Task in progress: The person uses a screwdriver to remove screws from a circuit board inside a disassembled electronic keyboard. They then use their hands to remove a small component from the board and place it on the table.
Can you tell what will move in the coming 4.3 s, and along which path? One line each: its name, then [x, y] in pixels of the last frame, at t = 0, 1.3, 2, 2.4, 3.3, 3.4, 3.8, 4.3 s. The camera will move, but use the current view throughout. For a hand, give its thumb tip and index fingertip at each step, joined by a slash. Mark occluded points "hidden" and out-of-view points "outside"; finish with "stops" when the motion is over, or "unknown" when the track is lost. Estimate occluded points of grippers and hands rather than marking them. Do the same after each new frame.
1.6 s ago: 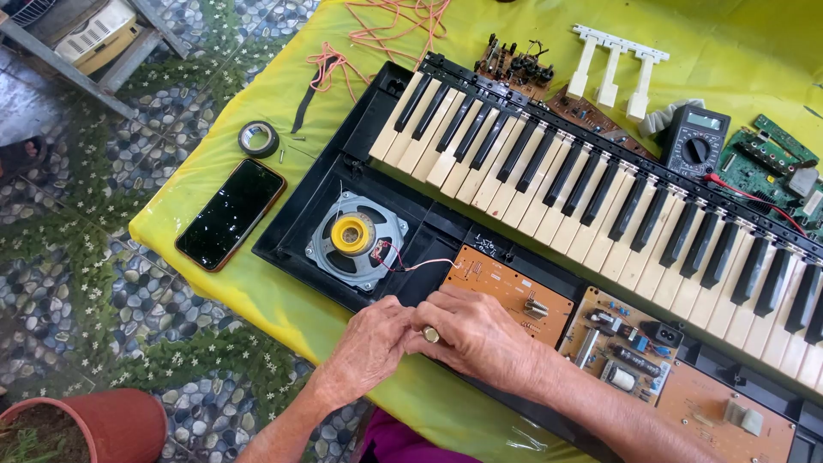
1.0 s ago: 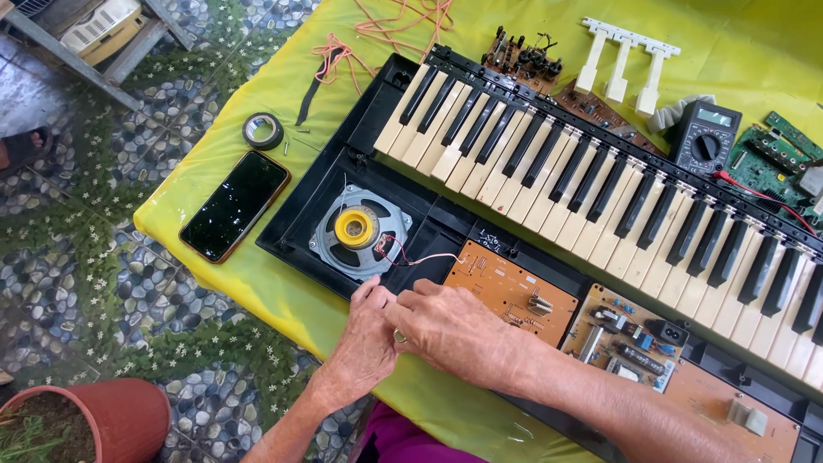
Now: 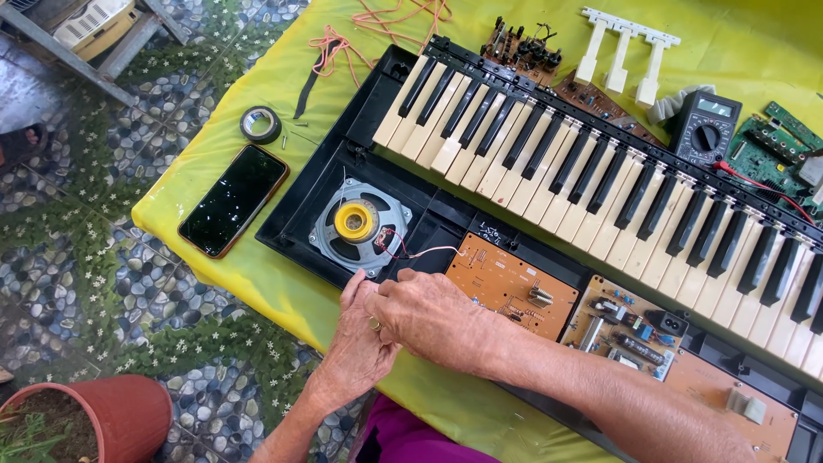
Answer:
screwdriver with brass-capped handle: [375, 323] [390, 305] [448, 322] [390, 302] [439, 305] [428, 304] [513, 300] [568, 357]
left hand: [397, 327]/[403, 317] [495, 401]/[486, 351] [499, 402]/[482, 351] [496, 398]/[481, 359] [502, 401]/[486, 352] [499, 400]/[486, 353] [485, 385]/[482, 341] [465, 347]/[469, 325]
right hand: [383, 332]/[389, 313] [384, 326]/[402, 311] [418, 330]/[427, 320] [381, 318]/[400, 304] [408, 318]/[427, 305] [395, 316]/[416, 303] [479, 310]/[493, 297] [542, 368]/[544, 357]

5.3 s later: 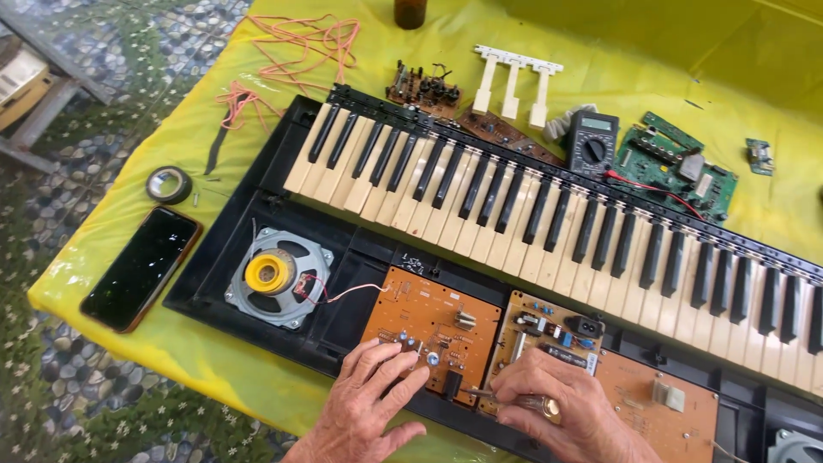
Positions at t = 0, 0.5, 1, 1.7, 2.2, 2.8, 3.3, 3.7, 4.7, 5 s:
screwdriver with brass-capped handle: [519, 400] [545, 411] [565, 439] [521, 425] [546, 388] [578, 341] [563, 334] [547, 326] stops
left hand: [429, 429]/[426, 371] [443, 427]/[438, 372] [444, 429]/[432, 369] [436, 406]/[421, 367] [441, 420]/[436, 378] [443, 426]/[432, 382] [442, 419]/[429, 376] [441, 420]/[429, 373] [381, 354]/[371, 326] [367, 342]/[366, 299]
right hand: [498, 413]/[502, 401] [516, 419]/[521, 409] [531, 435]/[533, 433] [618, 448]/[610, 436] [525, 434]/[530, 447] [550, 342]/[558, 330] [537, 329]/[544, 323] [523, 324]/[532, 320] stops

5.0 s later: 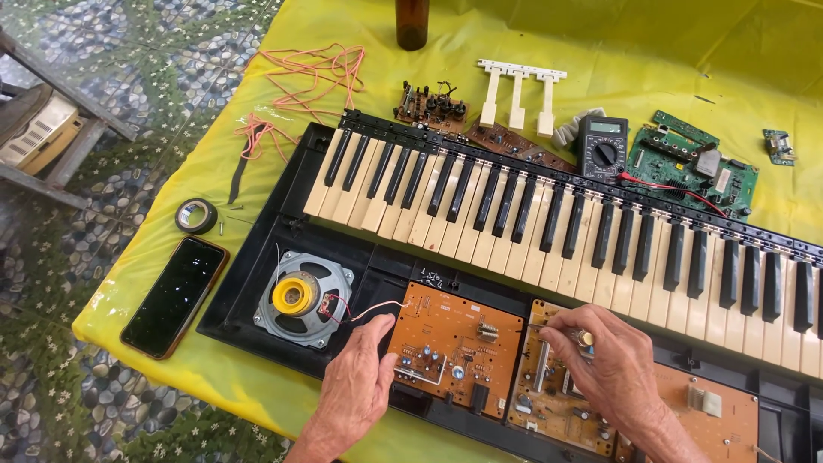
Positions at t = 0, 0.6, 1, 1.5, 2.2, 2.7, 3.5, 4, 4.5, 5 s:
screwdriver with brass-capped handle: [568, 333] [560, 332] [551, 325] [538, 318] [572, 344] [568, 356] [558, 334] [588, 334] [577, 348] [562, 344]
right hand: [544, 332]/[555, 326] [538, 328]/[546, 325] [528, 323]/[535, 323] [516, 320]/[524, 320] [547, 345]/[554, 338] [543, 359]/[551, 351] [534, 340]/[542, 333] [556, 337]/[561, 325] [548, 350]/[554, 343] [542, 347]/[546, 340]

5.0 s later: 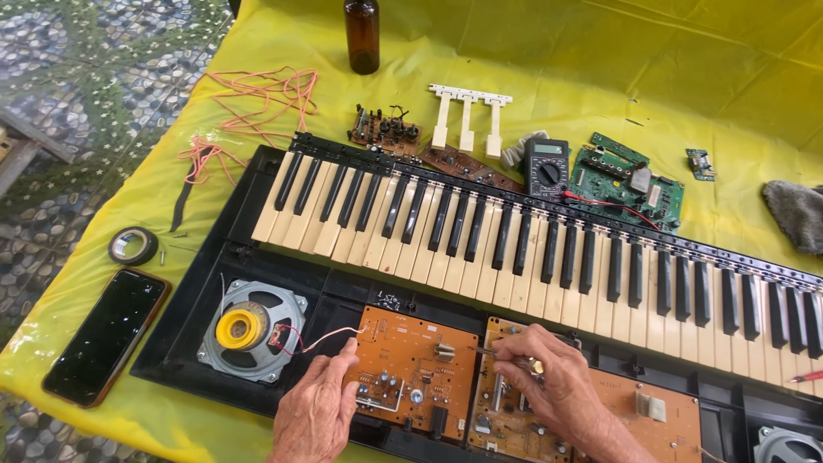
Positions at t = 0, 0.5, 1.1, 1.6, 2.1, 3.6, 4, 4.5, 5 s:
screwdriver with brass-capped handle: [517, 360] [514, 364] [513, 370] [515, 377] [554, 362] [518, 360] stops
left hand: [351, 385]/[354, 338] [355, 384]/[354, 349] [373, 404]/[359, 379] [375, 402]/[355, 391] [399, 425]/[377, 387] [404, 404]/[394, 383] [412, 424]/[397, 394] [407, 432]/[407, 393] [406, 430]/[407, 392]
right hand: [498, 364]/[501, 357] [496, 365]/[501, 360] [495, 372]/[502, 370] [492, 379]/[496, 369] [465, 362]/[466, 343] [464, 355]/[450, 347] [463, 354]/[450, 350] stops

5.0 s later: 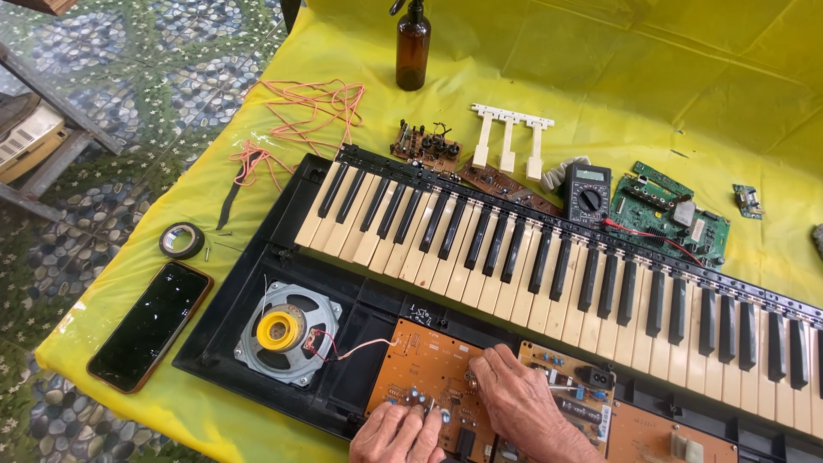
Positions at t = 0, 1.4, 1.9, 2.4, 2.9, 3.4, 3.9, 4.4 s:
screwdriver with brass-capped handle: [550, 387] [552, 396] [553, 394] [552, 393] [542, 345] [499, 317] [489, 322] [498, 406]
left hand: [441, 448]/[439, 409] [341, 413]/[372, 369] [340, 421]/[371, 373] [345, 425]/[375, 377] [342, 424]/[379, 379] [344, 419]/[379, 375] [350, 413]/[382, 370] [412, 441]/[426, 419]
right hand: [496, 376]/[484, 373] [502, 378]/[485, 373] [496, 378]/[484, 367] [495, 376]/[483, 370] [462, 337]/[458, 327] [436, 314]/[441, 313] [449, 311]/[448, 310] [474, 391]/[478, 397]

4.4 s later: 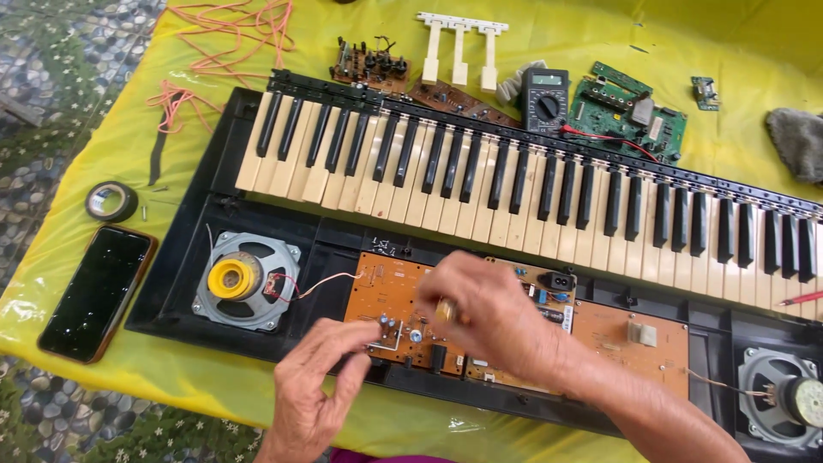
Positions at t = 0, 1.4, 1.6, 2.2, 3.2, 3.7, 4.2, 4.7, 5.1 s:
screwdriver with brass-capped handle: [447, 310] [515, 348] [506, 347] [494, 343] [501, 346] [510, 341] [510, 346] [506, 347] [516, 393]
left hand: [364, 355]/[377, 332] [430, 350]/[435, 333] [424, 354]/[430, 342] [426, 361]/[428, 354] [424, 363]/[428, 356] [425, 363]/[426, 356] [430, 362]/[429, 359] [433, 365]/[433, 358] [469, 405]/[455, 370]
right hand: [424, 300]/[426, 304] [470, 360]/[469, 359] [472, 370]/[470, 360] [462, 359]/[452, 363] [450, 369]/[453, 364] [452, 357]/[457, 348] [471, 361]/[457, 348] [459, 360]/[461, 349] [497, 401]/[490, 393]

